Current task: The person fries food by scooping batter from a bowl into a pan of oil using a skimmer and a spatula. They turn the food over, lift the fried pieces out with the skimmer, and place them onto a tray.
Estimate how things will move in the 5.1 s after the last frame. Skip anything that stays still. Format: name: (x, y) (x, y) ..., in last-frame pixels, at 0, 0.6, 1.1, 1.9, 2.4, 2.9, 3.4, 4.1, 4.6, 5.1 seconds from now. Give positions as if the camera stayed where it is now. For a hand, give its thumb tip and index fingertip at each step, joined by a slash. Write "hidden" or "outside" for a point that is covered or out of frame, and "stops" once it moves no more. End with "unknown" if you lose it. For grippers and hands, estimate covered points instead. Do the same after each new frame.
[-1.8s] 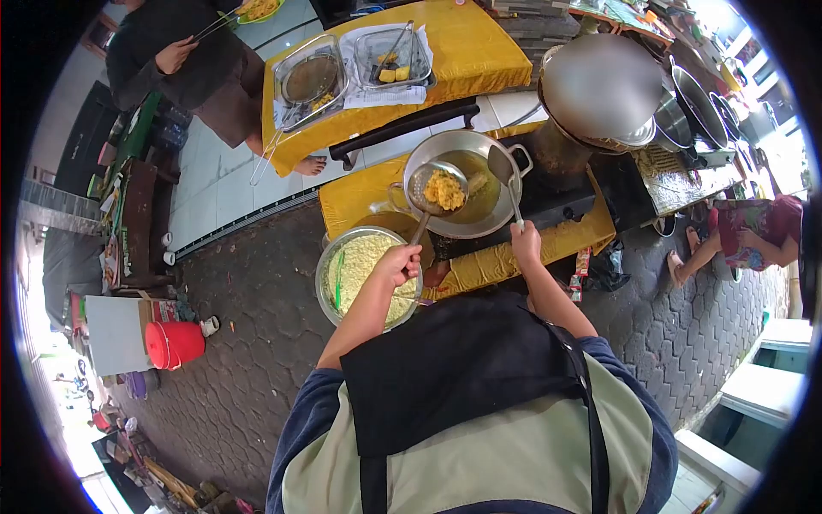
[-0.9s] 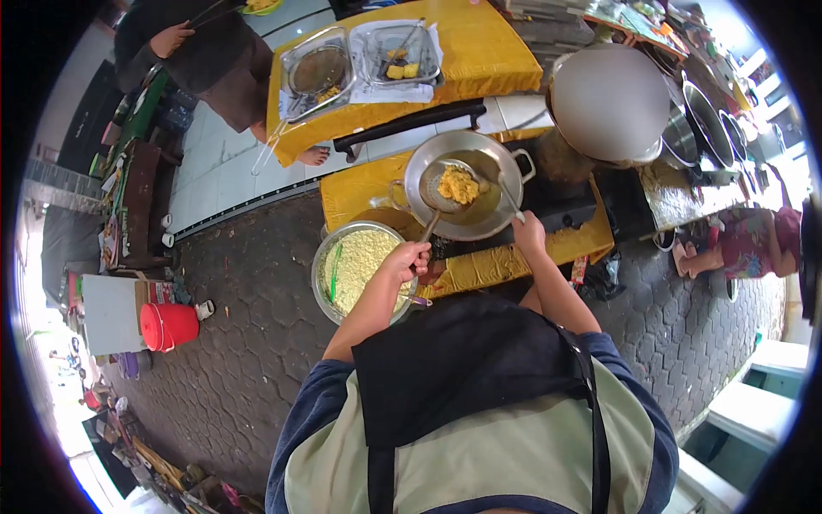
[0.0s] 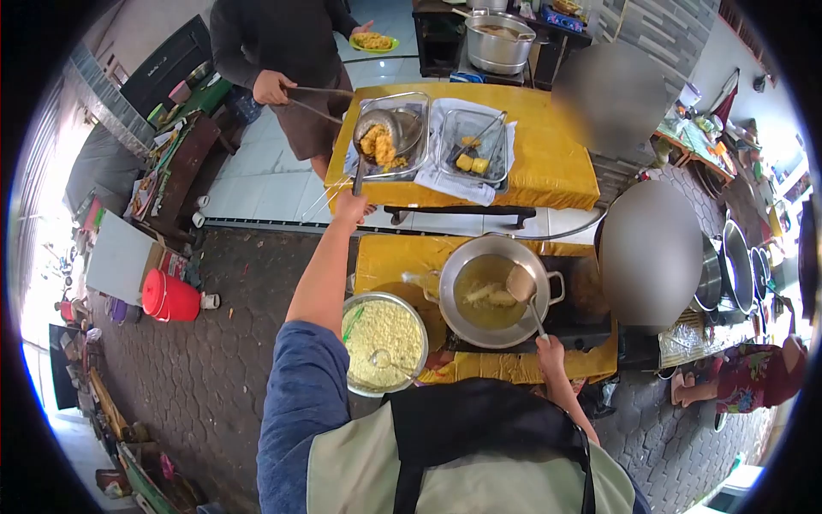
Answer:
perforated metal skimmer: (362, 152) (370, 144) (436, 254) (465, 271) (461, 303) (463, 306) (462, 303) (460, 294) (465, 297) (487, 315)
metal spatula: (530, 299) (528, 302) (535, 325) (530, 335) (527, 328) (522, 308) (519, 307) (511, 320) (534, 311) (525, 315)
golden corn fritters: (378, 145) (398, 158) stops
oblong battered fried piece: (479, 294) (479, 294) (479, 294) (479, 294) (479, 294) (479, 294) (491, 294) (498, 287) (493, 292) (501, 298)
left hand: (369, 197)/(366, 200) (366, 208)/(354, 195) (417, 323)/(414, 321) (442, 325)/(431, 312) (447, 350)/(438, 345) (459, 351)/(448, 348) (459, 344)/(448, 343) (456, 338)/(446, 336) (462, 336)/(453, 335) (480, 345)/(475, 348)
right hand: (540, 340)/(539, 342) (536, 343)/(539, 345) (538, 351)/(534, 357) (532, 371)/(537, 369) (541, 351)/(545, 352) (535, 334)/(540, 333) (531, 326)/(535, 322) (529, 338)/(529, 347) (545, 327)/(550, 331) (540, 336)/(542, 343)

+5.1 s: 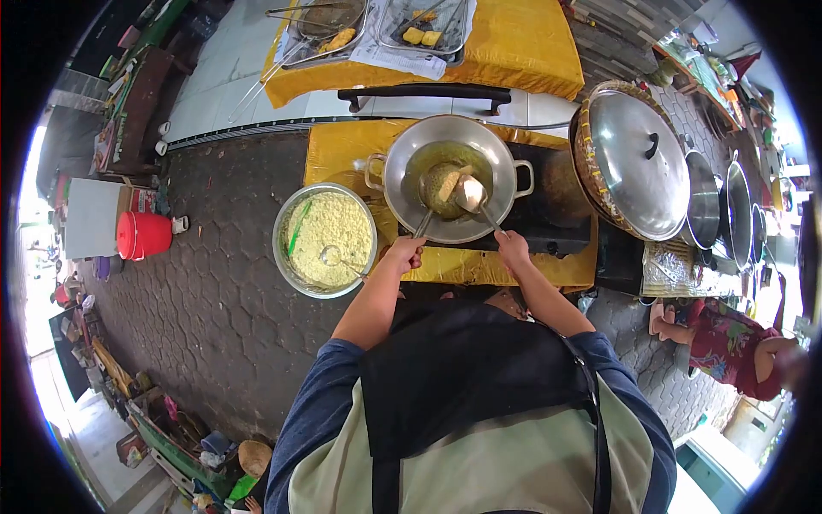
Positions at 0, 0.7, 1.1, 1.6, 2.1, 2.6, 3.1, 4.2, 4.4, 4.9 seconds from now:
perforated metal skimmer: (434, 204) (435, 201) (430, 200) (422, 203) (412, 190) (397, 183) (412, 170) (462, 182) (457, 179) (431, 166)
metal spatula: (482, 207) (502, 198) (493, 213) (508, 210) (497, 216) (486, 209) (504, 220) (523, 218) stops
oblong battered fried piece: (464, 172) (468, 169) (448, 214) (459, 207) stops
left hand: (426, 240)/(420, 243) (415, 247)/(413, 252) (411, 249)/(402, 240) (404, 269)/(391, 252) (398, 262)/(384, 246) (393, 244)/(383, 236) (416, 225)/(408, 222) (445, 226)/(440, 231) (439, 224)/(436, 227) (414, 219)/(412, 223)
right hand: (498, 234)/(501, 242) (516, 228)/(520, 232) (504, 235)/(508, 241) (522, 253)/(528, 252) (517, 256)/(525, 252) (505, 247)/(512, 244) (526, 263)/(530, 260) (539, 263)/(544, 259) (534, 262)/(538, 258) (533, 261)/(537, 259)

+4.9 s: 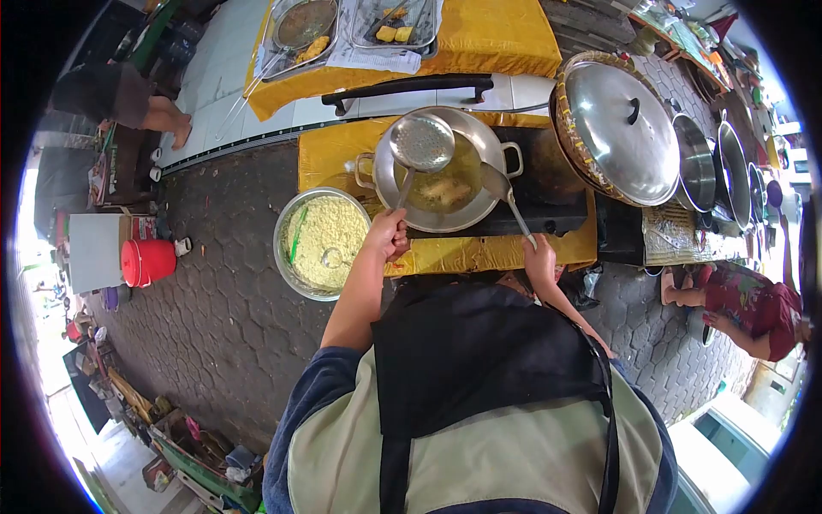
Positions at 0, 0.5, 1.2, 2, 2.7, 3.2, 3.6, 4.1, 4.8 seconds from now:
perforated metal skimmer: (416, 158) (405, 150) (421, 155) (465, 165) (454, 161) (434, 173) (419, 170) (401, 162) (390, 165)
metal spatula: (509, 198) (507, 196) (508, 198) (528, 207) (520, 196) (501, 187) (490, 185) (489, 165) (427, 165)
left hand: (405, 211)/(404, 215) (397, 207)/(394, 213) (428, 196)/(427, 201) (459, 202)/(455, 211) (423, 209)/(422, 215) (410, 224)/(400, 231) (400, 222)/(396, 227) (384, 217)/(380, 219) (370, 223)/(368, 224)
right hand: (528, 240)/(532, 238) (525, 238)/(529, 236) (529, 239)/(531, 240) (541, 255)/(541, 256) (517, 248)/(519, 249) (495, 233)/(502, 235) (493, 233)/(497, 235) (490, 228)/(500, 224) (458, 232)/(458, 201)

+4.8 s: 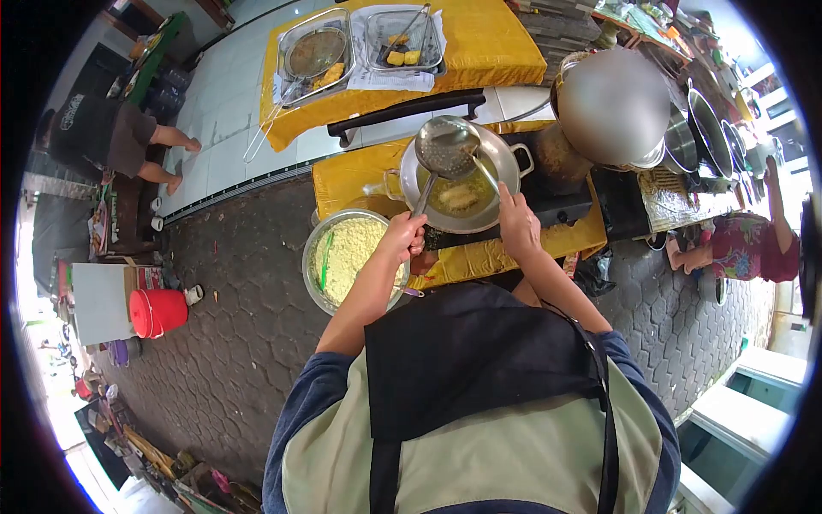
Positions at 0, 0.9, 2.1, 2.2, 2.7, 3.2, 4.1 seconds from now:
perforated metal skimmer: (439, 163) (415, 155) (422, 123) (419, 95) (432, 153) (356, 28) (357, 22)
metal spatula: (474, 158) (466, 157) (518, 125) (520, 123) (513, 132) (415, 18) (440, 56)
left hand: (426, 217)/(423, 220) (401, 210)/(395, 217) (412, 191)/(413, 193) (407, 177)/(412, 174) (420, 205)/(417, 212) (360, 86)/(354, 88) (371, 73)/(363, 76)
right hand: (509, 212)/(505, 185) (492, 202)/(490, 179) (540, 177)/(543, 166) (543, 174)/(545, 163) (536, 177)/(538, 168) (451, 62)/(449, 43) (470, 83)/(469, 68)

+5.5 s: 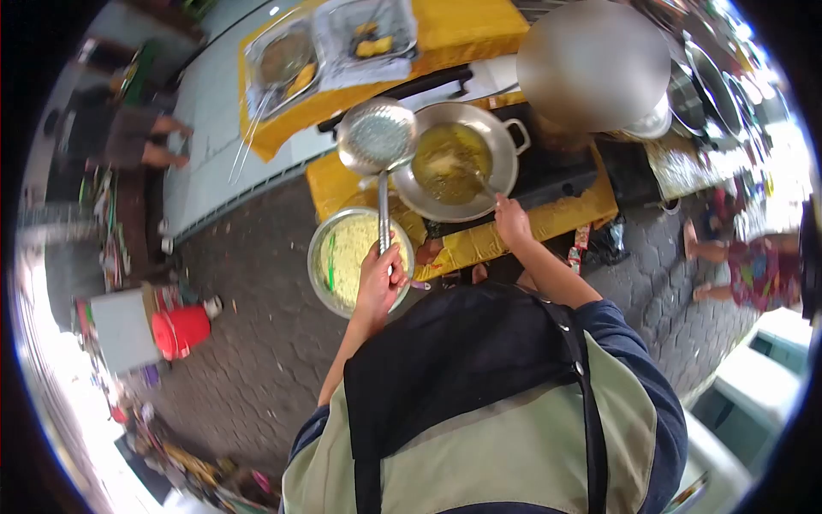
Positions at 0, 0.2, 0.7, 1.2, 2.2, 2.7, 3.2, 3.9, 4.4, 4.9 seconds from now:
perforated metal skimmer: (381, 161) (415, 163) (434, 168) (483, 166) (522, 197) (542, 213) (428, 206) (392, 151) (379, 142) (385, 157)
metal spatula: (478, 177) (493, 193) (543, 248) (586, 363) (591, 425) (594, 415) (538, 306) (471, 185) (466, 148) (469, 153)
oblong battered fried piece: (448, 168) hidden hidden hidden hidden hidden (470, 230) (443, 177) (437, 153) (439, 158)
left hand: (397, 248)/(398, 237) (410, 238)/(410, 235) (433, 201)/(429, 206) (459, 188)/(458, 191) (570, 226)/(576, 213) (486, 231)/(487, 227) (416, 253)/(413, 259) (388, 220)/(387, 226) (387, 217)/(389, 218) (399, 227)/(401, 232)
right hand: (499, 213)/(500, 198) (502, 227)/(496, 225) (544, 274)/(539, 276) (563, 381)/(557, 382) (576, 431)/(567, 434) (559, 436)/(559, 434) (548, 345)/(541, 343) (483, 210)/(488, 205) (482, 178)/(487, 171) (494, 179)/(499, 169)

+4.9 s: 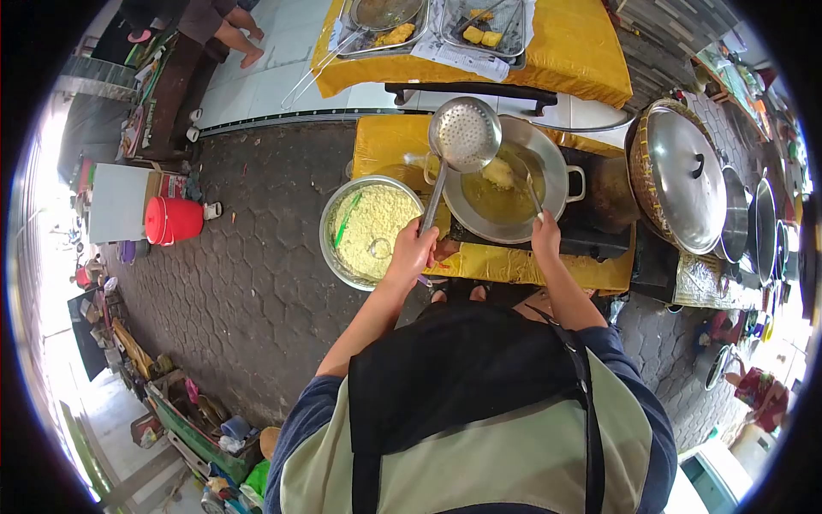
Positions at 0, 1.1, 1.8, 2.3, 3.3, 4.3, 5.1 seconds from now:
perforated metal skimmer: (455, 157) (456, 188) (495, 203) (493, 192) (480, 174) (477, 171) (494, 195)
metal spatula: (528, 182) (516, 177) (528, 179) (539, 182) (554, 187) (564, 206) (546, 190)
oblong battered fried piece: (496, 168) hidden hidden hidden (529, 176) (529, 176) (524, 153)
oblong battered fried piece: (502, 179) hidden hidden hidden hidden (535, 186) (523, 169)
left hand: (438, 231)/(437, 236) (441, 240)/(440, 247) (470, 227)/(470, 233) (463, 216)/(470, 223) (454, 219)/(454, 221) (443, 228)/(439, 234) (479, 218)/(476, 224)
right hand: (539, 219)/(547, 211) (525, 205)/(531, 202) (542, 211)/(548, 205) (554, 218)/(560, 210) (566, 230)/(572, 222) (570, 237)/(575, 233) (556, 210)/(551, 213)

